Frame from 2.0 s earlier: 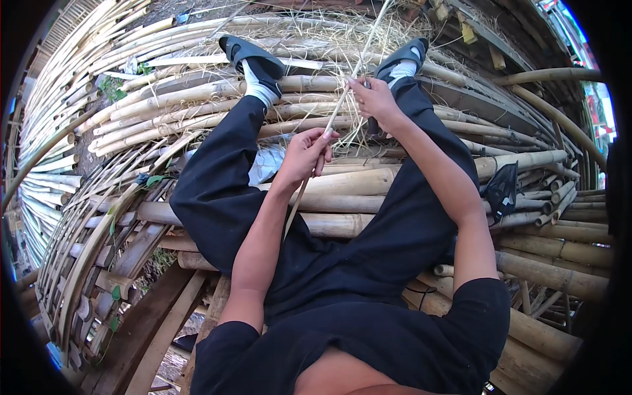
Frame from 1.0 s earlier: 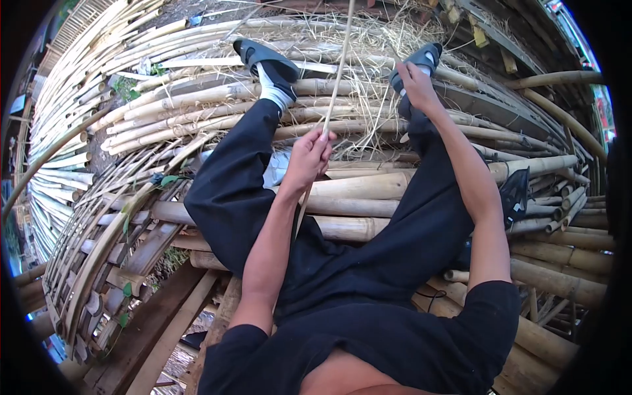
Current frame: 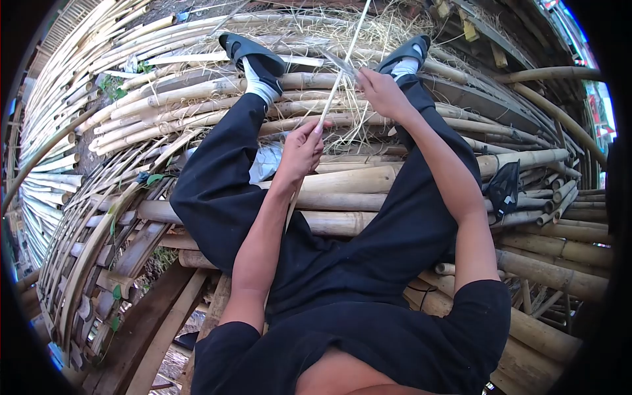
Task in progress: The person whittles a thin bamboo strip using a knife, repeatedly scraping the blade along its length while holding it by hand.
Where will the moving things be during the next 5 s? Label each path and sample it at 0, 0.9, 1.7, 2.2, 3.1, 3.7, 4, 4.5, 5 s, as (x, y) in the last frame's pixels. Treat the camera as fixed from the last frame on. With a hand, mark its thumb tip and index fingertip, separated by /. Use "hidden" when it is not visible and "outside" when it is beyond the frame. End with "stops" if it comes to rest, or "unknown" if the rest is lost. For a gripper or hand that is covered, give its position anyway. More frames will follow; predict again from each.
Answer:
thin bamboo strip: (324, 114) (321, 115) (320, 115) (333, 124) (321, 123) (320, 121) (318, 120) (318, 120) (332, 135)
knife with dark handle: (353, 74) (343, 75) (326, 98) (358, 69) (339, 85) (333, 90) (328, 99) (327, 109) (367, 70)
left hand: (322, 126)/(332, 123) (319, 129)/(329, 127) (318, 125)/(328, 127) (328, 129)/(337, 134) (319, 122)/(328, 127) (318, 122)/(327, 127) (315, 121)/(325, 125) (316, 120)/(327, 125) (327, 139)/(337, 148)
right hand: (357, 74)/(363, 77) (351, 77)/(357, 84) (339, 104)/(341, 105) (349, 72)/(350, 86) (348, 87)/(352, 93) (343, 99)/(344, 102) (338, 105)/(342, 107) (325, 111)/(334, 117) (354, 71)/(362, 81)

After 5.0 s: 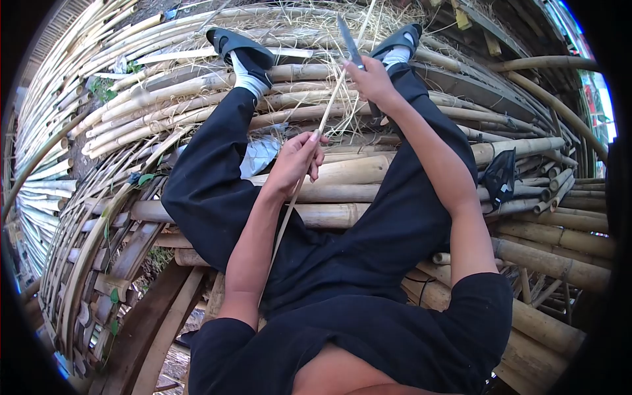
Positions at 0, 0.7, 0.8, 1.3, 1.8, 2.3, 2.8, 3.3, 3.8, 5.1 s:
thin bamboo strip: (322, 126) (309, 120) (308, 119) (309, 119) (310, 122) stops
knife with dark handle: (357, 59) (329, 70) (318, 95) (317, 95) (332, 76) (332, 81) (324, 94) (322, 99) (341, 70) (342, 74)
left hand: (317, 130)/(328, 139) (306, 125)/(316, 132) (305, 125)/(314, 131) (308, 128)/(310, 128) (307, 135)/(305, 138) (306, 144)/(305, 142) stops
right hand: (343, 60)/(351, 70) (338, 72)/(342, 82) (329, 96)/(337, 101) (329, 97)/(338, 104) (340, 89)/(342, 92) (343, 86)/(346, 92) (335, 96)/(340, 102) (340, 97)/(342, 100) (347, 69)/(355, 79) (352, 82)/(352, 84)

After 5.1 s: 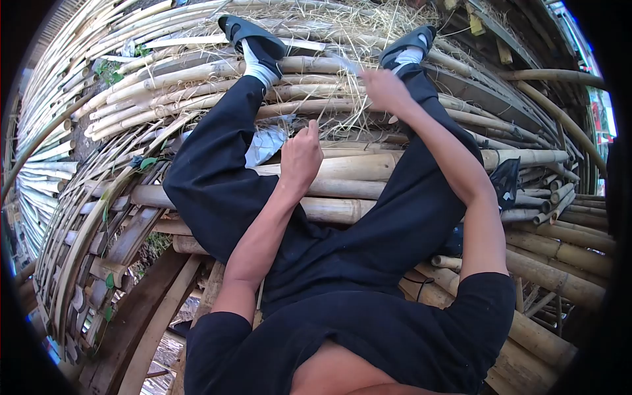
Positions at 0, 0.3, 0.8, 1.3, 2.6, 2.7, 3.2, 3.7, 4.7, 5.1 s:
thin bamboo strip: (319, 118) (318, 118) (318, 119) (317, 118) (316, 125) (316, 124) (318, 123) (310, 123) (294, 106) (295, 100)
knife with dark handle: (354, 69) (342, 77) (342, 78) (337, 85) (319, 113) (320, 112) (322, 109) (312, 114) (418, 84) (516, 45)
left hand: (312, 137)/(312, 133) (311, 135)/(311, 131) (311, 137)/(312, 133) (312, 134)/(313, 131) (314, 135)/(314, 135) (313, 135)/(313, 133) (314, 133)/(314, 133) (314, 123)/(311, 130) (300, 93)/(309, 88) (300, 92)/(308, 87)
right hand: (364, 78)/(364, 80) (356, 84)/(353, 84) (353, 90)/(352, 90) (347, 88)/(351, 97) (318, 114)/(337, 128) (317, 113)/(337, 128) (318, 108)/(339, 128) (313, 116)/(329, 133) (417, 110)/(397, 137) (536, 9)/(515, 30)

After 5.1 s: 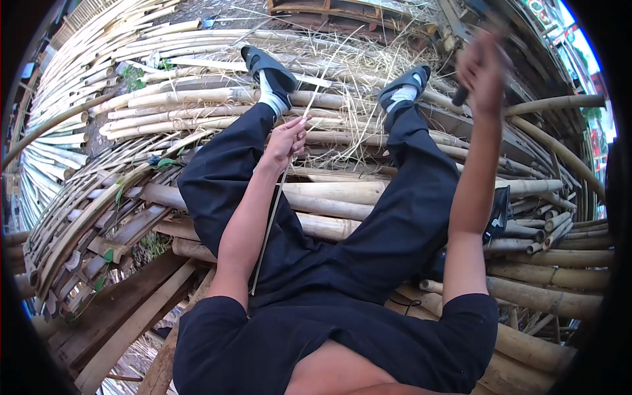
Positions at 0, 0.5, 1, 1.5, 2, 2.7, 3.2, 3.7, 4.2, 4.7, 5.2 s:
thin bamboo strip: (300, 126) (303, 129) (328, 138) (332, 136) (346, 133) (311, 122) stops
knife with dark handle: (474, 69) (392, 88) (362, 96) (371, 90) (400, 77) (318, 118) (311, 132) (319, 124) (331, 111) (322, 120) (328, 106)
left hand: (305, 120)/(313, 116) (305, 123)/(312, 115) (329, 141)/(336, 133) (331, 143)/(340, 139) (332, 158)/(340, 161) (310, 131)/(317, 135) (309, 133)/(313, 138) (309, 133)/(309, 137) (307, 135)/(308, 138) (312, 133)/(312, 134) (309, 133)/(310, 131)
right hand: (489, 33)/(474, 57) (381, 93)/(390, 95) (348, 97)/(351, 105) (355, 88)/(360, 102) (384, 72)/(385, 84) (329, 124)/(334, 126) (322, 133)/(332, 136) (328, 122)/(338, 126) (340, 114)/(341, 115) (330, 120)/(339, 120) (337, 108)/(345, 110)

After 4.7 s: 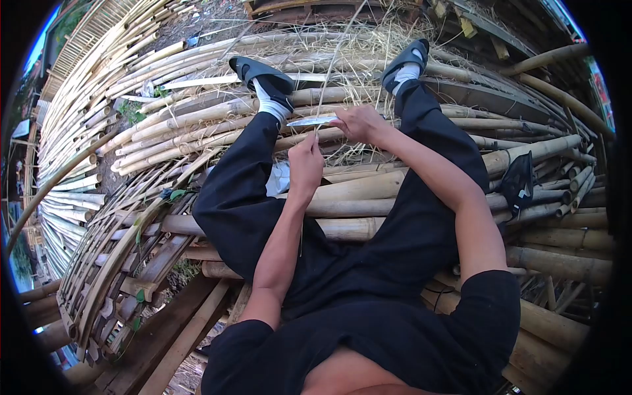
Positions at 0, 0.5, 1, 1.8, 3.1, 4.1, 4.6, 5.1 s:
thin bamboo strip: (317, 128) (314, 125) (318, 130) (306, 110) (342, 114) (347, 147) (363, 125) (327, 121)
knife with dark handle: (326, 119) (329, 104) (356, 83) (330, 103) (418, 47) (376, 60) (401, 58) (351, 82)
left hand: (317, 136)/(317, 137) (314, 137)/(315, 134) (319, 144)/(320, 141) (311, 122)/(316, 113) (345, 127)/(337, 110) (352, 146)/(356, 147) (375, 121)/(372, 120) (331, 119)/(333, 118)
right hand: (333, 118)/(343, 116) (338, 105)/(347, 104) (362, 87)/(361, 86) (312, 106)/(310, 113) (416, 63)/(434, 57) (370, 74)/(378, 64) (385, 50)/(390, 64) (353, 85)/(364, 97)

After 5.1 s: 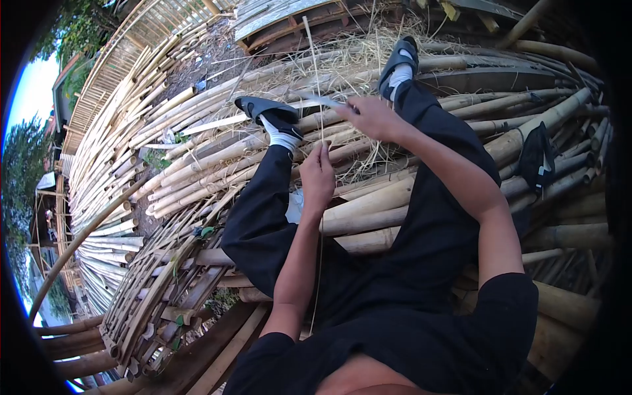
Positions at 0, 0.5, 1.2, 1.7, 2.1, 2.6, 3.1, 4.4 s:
thin bamboo strip: (323, 146) (319, 161) (317, 164) (322, 168) (334, 170) (322, 167) (317, 163) (328, 165)
knife with dark handle: (336, 105) (326, 149) (343, 104) (333, 156) (371, 77) (381, 72) (324, 147) (366, 84)
left hand: (325, 144)/(329, 142) (319, 160)/(320, 163) (319, 168)/(320, 174) (322, 172)/(322, 174) (332, 183)/(331, 178) (323, 165)/(325, 170) (319, 159)/(326, 155) (329, 160)/(338, 159)
right hand: (337, 108)/(353, 115) (334, 150)/(346, 148) (349, 108)/(360, 111) (342, 154)/(353, 152) (373, 78)/(381, 81) (379, 75)/(390, 78) (333, 148)/(344, 145) (351, 82)/(359, 96)

